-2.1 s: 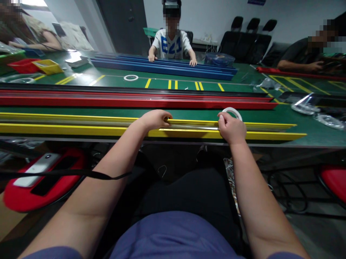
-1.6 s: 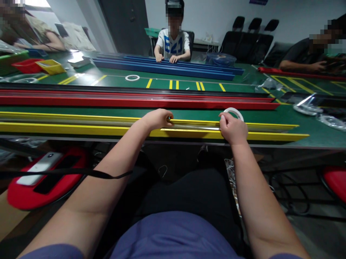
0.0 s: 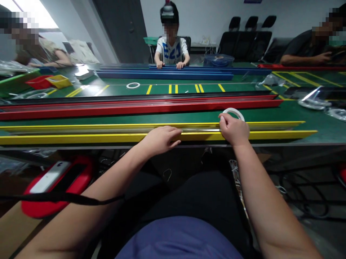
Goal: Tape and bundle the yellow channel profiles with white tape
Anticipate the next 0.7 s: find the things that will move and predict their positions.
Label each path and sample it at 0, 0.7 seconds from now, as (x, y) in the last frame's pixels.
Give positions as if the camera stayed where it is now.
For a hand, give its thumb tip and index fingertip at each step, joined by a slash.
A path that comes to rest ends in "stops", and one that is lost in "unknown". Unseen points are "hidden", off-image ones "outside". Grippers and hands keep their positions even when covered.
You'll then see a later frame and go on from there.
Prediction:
left hand: (179, 141)/(182, 133) (168, 139)/(167, 132)

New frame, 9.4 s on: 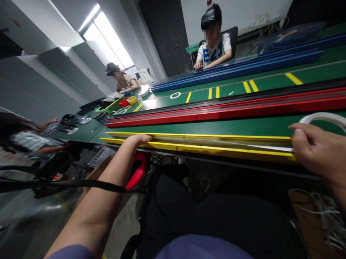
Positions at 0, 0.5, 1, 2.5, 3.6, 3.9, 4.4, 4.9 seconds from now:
long yellow channel profile: hidden hidden (181, 143) (185, 143) (194, 143) stops

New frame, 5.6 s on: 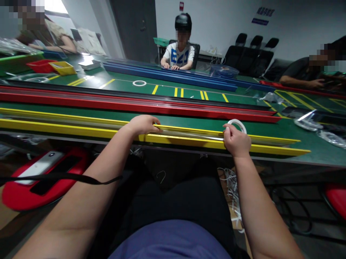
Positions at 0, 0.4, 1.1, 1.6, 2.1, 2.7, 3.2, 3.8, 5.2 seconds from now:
white tape roll: (236, 128) (236, 128) (236, 129) (235, 128) (230, 129) (192, 125) (202, 127) (214, 129) (230, 129)
long yellow channel profile: (159, 135) (159, 134) (159, 134) (158, 134) (153, 135) (113, 128) (105, 127) (111, 123) (105, 128)
left hand: (161, 131)/(158, 126) (162, 132)/(159, 125) (162, 132)/(159, 125) (162, 131)/(158, 125) (151, 135)/(146, 129) (105, 126)/(104, 120) (100, 126)/(100, 120) (123, 128)/(119, 126) (141, 130)/(141, 126)
right hand: (227, 129)/(224, 126) (227, 129)/(225, 126) (227, 129)/(224, 126) (226, 129)/(222, 126) (218, 130)/(216, 128) (178, 126)/(179, 126) (178, 134)/(179, 129) (210, 135)/(202, 131) (227, 141)/(211, 138)

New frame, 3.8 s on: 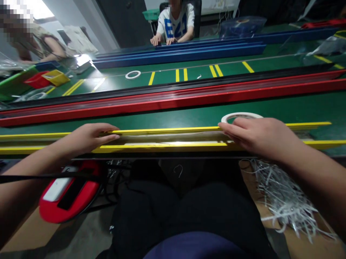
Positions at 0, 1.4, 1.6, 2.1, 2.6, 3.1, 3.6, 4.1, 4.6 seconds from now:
white tape roll: (242, 122) (268, 116) (268, 114) (277, 115) (275, 114) (272, 116) stops
long yellow channel profile: (92, 142) (95, 143) (95, 143) (101, 142) (95, 142) stops
left hand: (118, 138)/(117, 134) (140, 136)/(141, 130) (140, 136)/(141, 130) (140, 134)/(139, 128) (131, 137)/(131, 129) (116, 134)/(120, 126) (137, 135)/(147, 128) (152, 135)/(164, 129) (172, 134)/(187, 127)
right hand: (236, 133)/(221, 127) (262, 136)/(235, 132) (262, 133)/(231, 131) (259, 135)/(233, 128) (252, 135)/(234, 128) (264, 133)/(233, 132) (265, 132)/(233, 133) (264, 133)/(233, 134) (252, 138)/(235, 132)

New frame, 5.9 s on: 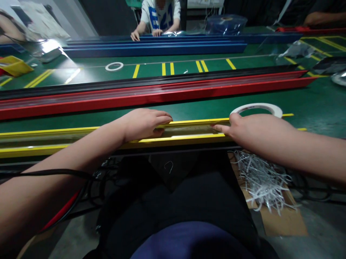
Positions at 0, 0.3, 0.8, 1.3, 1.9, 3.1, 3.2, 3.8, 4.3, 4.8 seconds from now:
white tape roll: (256, 114) (254, 115) (252, 113) (251, 113) (248, 113) (286, 116) (292, 118) (310, 113) (303, 115) (300, 115)
long yellow channel profile: (75, 140) (77, 138) (83, 137) (85, 136) (82, 138) (81, 140) (82, 139) (85, 139) (88, 140) (91, 140)
left hand: (163, 131)/(172, 123) (174, 130)/(181, 123) (189, 128)/(194, 124) (204, 128)/(202, 127) stops
right hand: (232, 132)/(217, 121) (231, 132)/(215, 123) (236, 132)/(214, 125) (238, 131)/(216, 126) (237, 132)/(220, 126) (262, 126)/(256, 112) (271, 122)/(266, 109) (294, 122)/(287, 112) (285, 124)/(280, 118) (284, 123)/(277, 120)

